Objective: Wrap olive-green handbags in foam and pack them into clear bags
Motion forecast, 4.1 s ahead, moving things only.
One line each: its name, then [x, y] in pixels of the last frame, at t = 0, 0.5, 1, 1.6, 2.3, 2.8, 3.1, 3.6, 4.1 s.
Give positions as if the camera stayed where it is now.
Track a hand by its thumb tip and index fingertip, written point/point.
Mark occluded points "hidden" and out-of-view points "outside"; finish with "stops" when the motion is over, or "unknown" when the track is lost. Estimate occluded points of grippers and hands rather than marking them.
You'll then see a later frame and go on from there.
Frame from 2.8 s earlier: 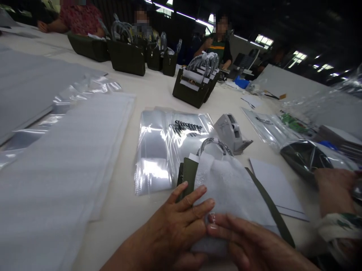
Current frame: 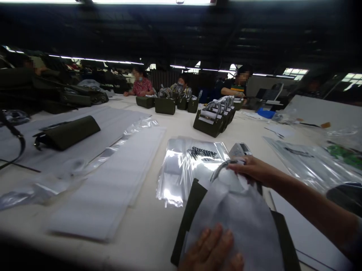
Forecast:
foam-wrapped olive-green handbag: [235, 226] hidden hidden [299, 227] stops
clear plastic bag with logo: [192, 166] [192, 166] [202, 170] [202, 170] [201, 172] [201, 170] stops
left hand: [235, 267]/[238, 252] [189, 206]/[191, 190] [190, 198]/[190, 197] [177, 205]/[181, 203] [182, 210]/[186, 200] [184, 201]/[188, 193] [186, 193]/[192, 192] [176, 190]/[179, 190] [175, 199]/[180, 198]

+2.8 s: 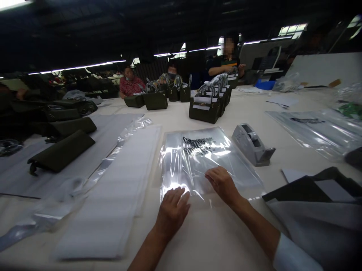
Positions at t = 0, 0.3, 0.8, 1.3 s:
left hand: [189, 203]/[191, 193] [189, 194]/[196, 191] [179, 193]/[182, 191] [176, 206]/[182, 203]
right hand: [207, 176]/[206, 177] [214, 195]/[210, 191] [229, 196]/[227, 199] [237, 195]/[236, 198]

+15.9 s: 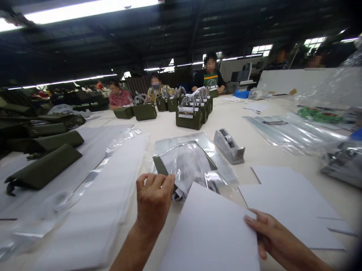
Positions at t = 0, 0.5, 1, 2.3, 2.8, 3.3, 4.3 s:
foam-wrapped olive-green handbag: [186, 167] [186, 167] [186, 167] [191, 167] [188, 160] stops
white cardboard sheet: [212, 237] [186, 166] [185, 160] [186, 156] [181, 149] [179, 147] [178, 146]
white cardboard sheet: [288, 211] [288, 211] [288, 211] [284, 215] [293, 220] [263, 210] [201, 188]
left hand: [172, 179]/[174, 180] [177, 189]/[181, 190] [183, 195]/[190, 184] [195, 191]/[194, 189] [192, 175]/[190, 174] [190, 171]/[189, 170] [192, 172]/[192, 170]
right hand: [246, 220]/[239, 219] [211, 169]/[212, 170] [236, 190]/[227, 186] [279, 206]/[257, 184] [279, 197]/[274, 187] unknown

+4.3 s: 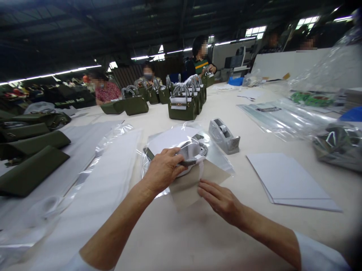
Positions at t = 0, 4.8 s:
foam-wrapped olive-green handbag: [178, 153] [344, 116]
clear plastic bag with logo: [178, 162] [334, 115]
white cardboard sheet: [195, 184] [320, 135]
clear plastic bag with logo: [209, 152] [180, 168]
left hand: [186, 167]/[185, 165] [175, 191]/[176, 201]
right hand: [207, 197]/[198, 192] outside

